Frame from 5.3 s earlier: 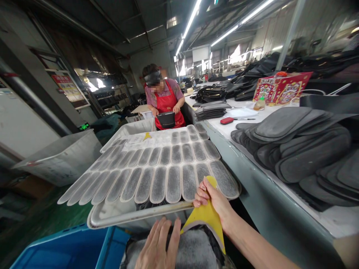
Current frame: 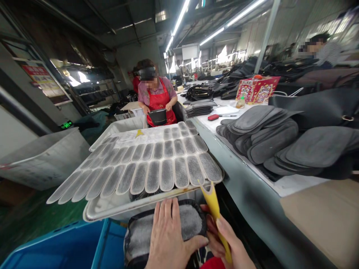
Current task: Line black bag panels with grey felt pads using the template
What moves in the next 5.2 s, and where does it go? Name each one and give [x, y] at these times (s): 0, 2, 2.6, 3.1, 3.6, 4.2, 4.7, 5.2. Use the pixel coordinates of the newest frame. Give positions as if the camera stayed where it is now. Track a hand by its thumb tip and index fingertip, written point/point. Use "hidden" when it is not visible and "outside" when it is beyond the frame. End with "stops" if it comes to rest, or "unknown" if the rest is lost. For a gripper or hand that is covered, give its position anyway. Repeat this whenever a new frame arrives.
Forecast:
yellow forked plastic template: [214, 207] hidden hidden hidden hidden [200, 184] [197, 176] [193, 178]
black bag with grey felt pad: [166, 233] [170, 208] [170, 208] [170, 208] [168, 214] [167, 222] stops
left hand: [201, 238]/[174, 200] [179, 204]/[189, 191] unknown

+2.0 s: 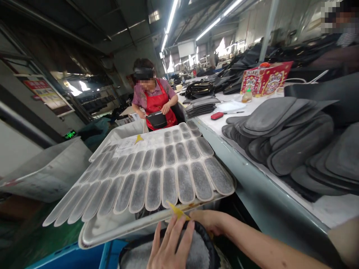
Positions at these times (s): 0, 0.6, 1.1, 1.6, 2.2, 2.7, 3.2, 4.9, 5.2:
yellow forked plastic template: hidden hidden hidden hidden [208, 216] [202, 203] [197, 204] hidden [106, 241]
black bag with grey felt pad: [168, 250] [169, 250] [169, 250] [166, 262] outside outside outside outside [132, 266]

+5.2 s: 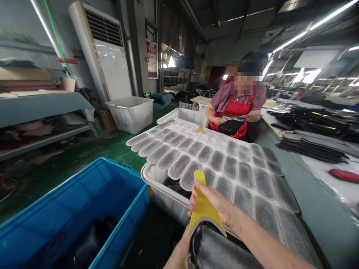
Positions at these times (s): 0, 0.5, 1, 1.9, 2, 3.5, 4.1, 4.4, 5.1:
yellow forked plastic template: [202, 207] [201, 208] [202, 210] [244, 192] [250, 198] outside outside outside outside
black bag with grey felt pad: [227, 254] [229, 249] [229, 250] [245, 256] [247, 258] outside outside outside outside
left hand: [205, 222]/[205, 211] [211, 234]/[208, 215] [214, 244]/[207, 222] [204, 214]/[217, 224] [209, 212]/[223, 224] [197, 233]/[204, 238] outside outside outside
right hand: [195, 178]/[197, 193] [190, 183]/[194, 198] [189, 185]/[194, 201] [238, 167]/[236, 176] [248, 168]/[243, 176] outside/[203, 261] outside outside outside

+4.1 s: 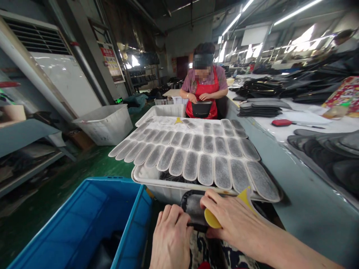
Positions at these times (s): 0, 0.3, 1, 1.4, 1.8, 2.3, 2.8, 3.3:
yellow forked plastic template: [231, 208] [231, 211] [228, 213] [231, 213] [230, 214] [231, 213] [210, 210] [208, 210]
black bag with grey felt pad: [220, 211] [221, 212] [223, 213] [226, 214] [227, 216] [226, 215] [217, 209] [216, 207]
left hand: [184, 225]/[191, 228] [186, 224]/[190, 228] [186, 227]/[192, 228] [187, 225]/[195, 222] [189, 222]/[195, 230] [181, 209]/[180, 208] [189, 213]/[185, 237] [187, 212]/[184, 236]
right hand: [212, 227]/[207, 214] [214, 225]/[205, 215] [214, 225]/[204, 216] [215, 227]/[204, 217] [214, 227]/[205, 218] [214, 226]/[200, 212] [207, 214]/[200, 219] [206, 213]/[196, 214]

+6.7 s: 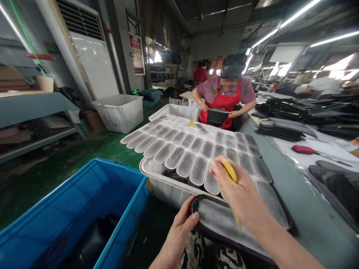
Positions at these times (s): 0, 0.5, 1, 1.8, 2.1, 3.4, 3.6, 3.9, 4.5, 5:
yellow forked plastic template: [234, 182] [248, 194] [261, 206] [224, 198] [225, 196] [228, 196] [229, 195] [226, 195] [224, 196] [227, 194]
black bag with grey felt pad: [230, 226] [234, 223] [230, 215] [225, 213] [231, 218] [237, 230] [239, 226] [233, 223] [220, 214] [223, 218]
left hand: [195, 211]/[197, 198] [201, 215]/[195, 196] [195, 195]/[201, 193] [203, 190]/[209, 190] [205, 196]/[205, 202] [201, 196]/[203, 204] [204, 193]/[205, 204] [200, 193]/[202, 203] [202, 197]/[202, 201] [204, 198]/[202, 201]

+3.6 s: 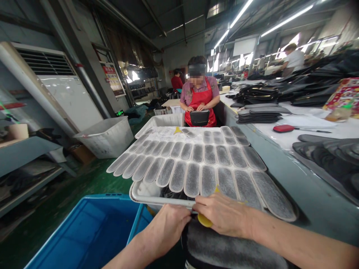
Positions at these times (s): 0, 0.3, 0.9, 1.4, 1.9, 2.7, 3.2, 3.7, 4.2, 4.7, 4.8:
yellow forked plastic template: [215, 208] [212, 209] [210, 211] [212, 208] [210, 215] [211, 215] [205, 219] [204, 219] [205, 220] [210, 226] [212, 206]
black bag with grey felt pad: [230, 247] [222, 245] [208, 236] [212, 240] [212, 242] [213, 235] [208, 246] [203, 239] stops
left hand: [187, 216]/[189, 229] [182, 216]/[184, 230] [185, 221]/[186, 226] [189, 221]/[189, 224] [186, 220]/[186, 227] [184, 218]/[188, 224] [183, 225]/[188, 226] [181, 226]/[187, 225] [178, 229]/[189, 226] [173, 231]/[189, 221] [171, 232]/[186, 217]
right hand: [203, 215]/[200, 216] [200, 216]/[195, 218] [206, 213]/[197, 220] [203, 213]/[198, 221] [202, 217]/[196, 222] [198, 221]/[192, 223] [202, 216]/[195, 221] [207, 219]/[193, 225] [208, 221]/[195, 228] [208, 218]/[192, 219] [200, 201]/[192, 203]

